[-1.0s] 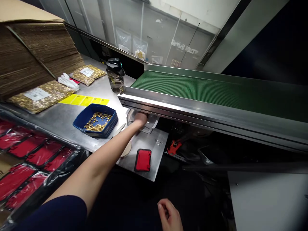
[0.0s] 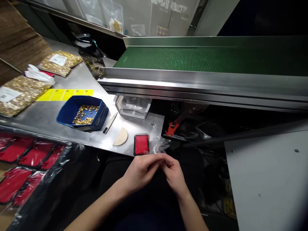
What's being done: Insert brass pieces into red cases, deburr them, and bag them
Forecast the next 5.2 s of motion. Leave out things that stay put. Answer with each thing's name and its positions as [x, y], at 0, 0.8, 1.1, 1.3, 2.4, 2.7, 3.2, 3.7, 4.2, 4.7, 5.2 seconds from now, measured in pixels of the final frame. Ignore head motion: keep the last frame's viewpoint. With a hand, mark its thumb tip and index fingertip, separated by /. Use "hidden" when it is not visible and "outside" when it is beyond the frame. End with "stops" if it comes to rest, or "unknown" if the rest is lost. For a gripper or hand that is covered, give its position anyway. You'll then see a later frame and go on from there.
red case with black edges: [141, 144] [141, 144] [141, 144] [141, 144] [141, 144] [141, 144] [141, 143] [146, 141] [146, 141] [141, 159] [138, 163]
clear plastic bag: [158, 145] [184, 162] [181, 162] [180, 164] [161, 174] [144, 182] [141, 179] [143, 177] [143, 177] [142, 186] [134, 186]
left hand: [160, 163]/[167, 159] [183, 174]/[178, 168] [171, 168]/[174, 171] [172, 171]/[174, 176] [148, 174]/[146, 178] [134, 187]/[134, 189] [130, 180]/[131, 188] [131, 177]/[128, 190] [132, 175]/[129, 187] [131, 177]/[130, 187] [131, 178]/[129, 187]
right hand: [159, 161]/[153, 157] [181, 172]/[177, 169] [182, 163]/[177, 164] [182, 163]/[176, 168] [173, 180]/[173, 181] [148, 170]/[155, 182] [143, 151]/[145, 153] [148, 148]/[152, 143] [149, 148]/[150, 143] [146, 172]/[149, 160] [144, 176]/[147, 163]

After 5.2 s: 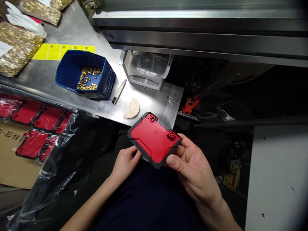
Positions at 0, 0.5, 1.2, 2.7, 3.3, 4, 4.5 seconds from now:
red case with black edges: [154, 139] [156, 162] [163, 156] [162, 128] [165, 130] [162, 130] [164, 157]
clear plastic bag: [145, 158] [154, 144] [158, 144] [158, 126] [164, 125] [164, 130] [163, 152]
left hand: [142, 151]/[140, 158] [143, 148]/[142, 158] [163, 159]/[167, 156] [161, 129]/[154, 129] [155, 136]/[152, 131] [142, 131]/[142, 116] [167, 162]/[169, 134]
right hand: [165, 157]/[165, 140] [175, 179]/[165, 171] [167, 172]/[164, 166] [164, 130]/[163, 127] [175, 120]/[173, 122] [192, 131]/[191, 136] [168, 139]/[166, 140]

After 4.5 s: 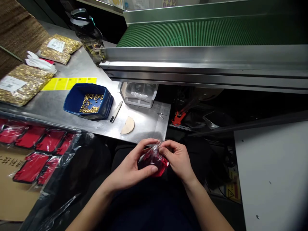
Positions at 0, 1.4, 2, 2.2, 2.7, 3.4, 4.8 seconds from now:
red case with black edges: [155, 162] [150, 177] [157, 187] [156, 192] [140, 198] [19, 219] hidden
clear plastic bag: [155, 159] [151, 176] [157, 183] [156, 190] [139, 197] [19, 219] hidden
left hand: [158, 166]/[158, 144] [145, 168]/[155, 164] [156, 170]/[154, 165] [151, 192]/[156, 171] [133, 207]/[127, 196] [35, 210]/[38, 201] unknown
right hand: [159, 148]/[158, 149] [161, 168]/[163, 172] [157, 172]/[157, 172] [151, 181]/[153, 178] [150, 182]/[139, 191] [139, 190]/[137, 191] unknown

